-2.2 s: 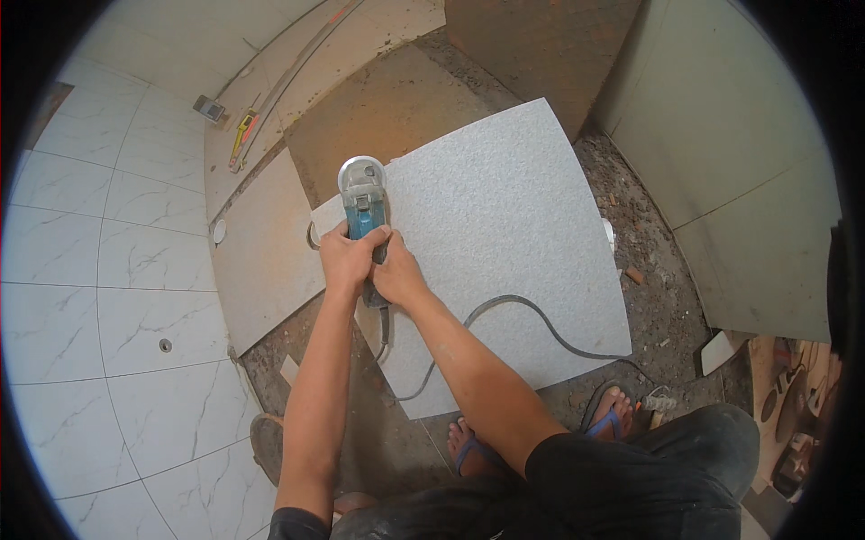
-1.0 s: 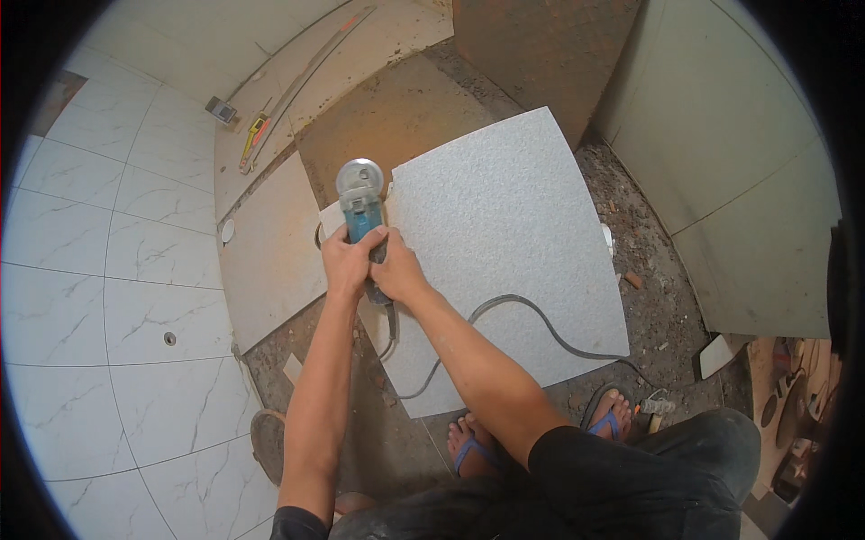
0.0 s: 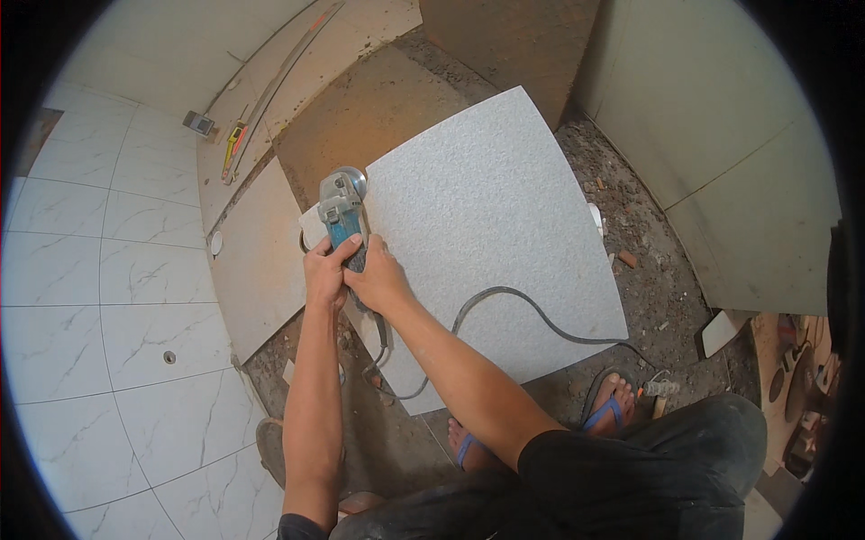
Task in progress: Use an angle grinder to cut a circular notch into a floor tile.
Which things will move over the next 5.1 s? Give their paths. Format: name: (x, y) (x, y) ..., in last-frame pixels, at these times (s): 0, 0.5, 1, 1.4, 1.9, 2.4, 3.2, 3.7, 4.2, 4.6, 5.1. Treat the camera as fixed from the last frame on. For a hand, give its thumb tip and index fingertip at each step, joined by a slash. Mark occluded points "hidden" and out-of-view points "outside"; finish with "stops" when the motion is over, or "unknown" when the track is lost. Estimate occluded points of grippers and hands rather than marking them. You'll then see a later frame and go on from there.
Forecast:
teal corded angle grinder: (343, 225) (344, 224) (344, 223) (345, 222) (342, 223) (343, 224) (344, 222) (345, 221) (345, 222) (318, 211) (389, 184)
left hand: (356, 239)/(354, 234) (357, 238)/(355, 233) (356, 236)/(355, 234) (356, 234)/(355, 232) (355, 238)/(353, 235) (357, 239)/(355, 235) (359, 237)/(357, 233) (358, 235)/(357, 232) (357, 233)/(356, 232) (334, 224)/(330, 219) (341, 285)/(334, 281)
right hand: (345, 268)/(369, 252) (346, 270)/(369, 252) (343, 269)/(369, 250) (344, 266)/(369, 250) (342, 270)/(367, 249) (343, 271)/(368, 250) (345, 270)/(369, 249) (343, 268)/(369, 249) (343, 267)/(368, 249) (331, 257)/(350, 229) (386, 221)/(405, 192)

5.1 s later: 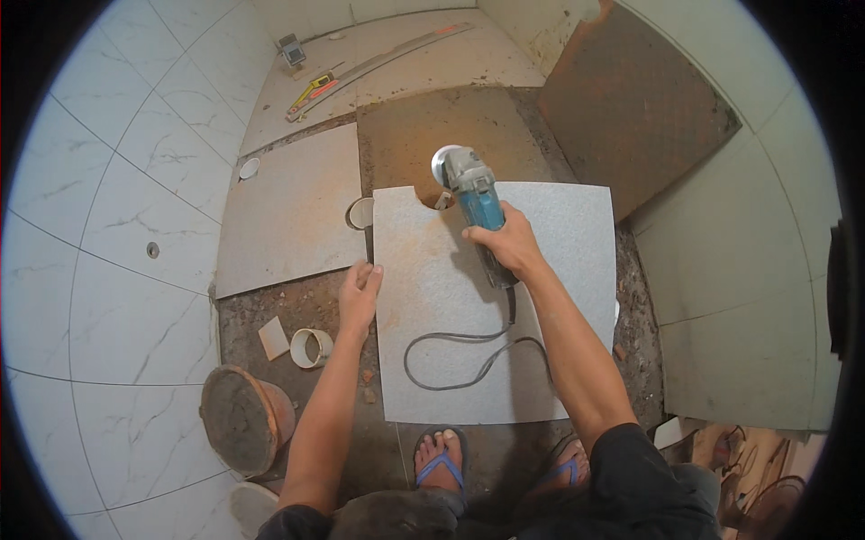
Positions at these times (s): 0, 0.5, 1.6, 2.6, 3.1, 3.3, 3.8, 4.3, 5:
teal corded angle grinder: (481, 205) (472, 211) (465, 214) (463, 211) (462, 212) (462, 212) (475, 200) (467, 212) (466, 216)
left hand: (377, 269)/(365, 262) (395, 277)/(394, 281) stops

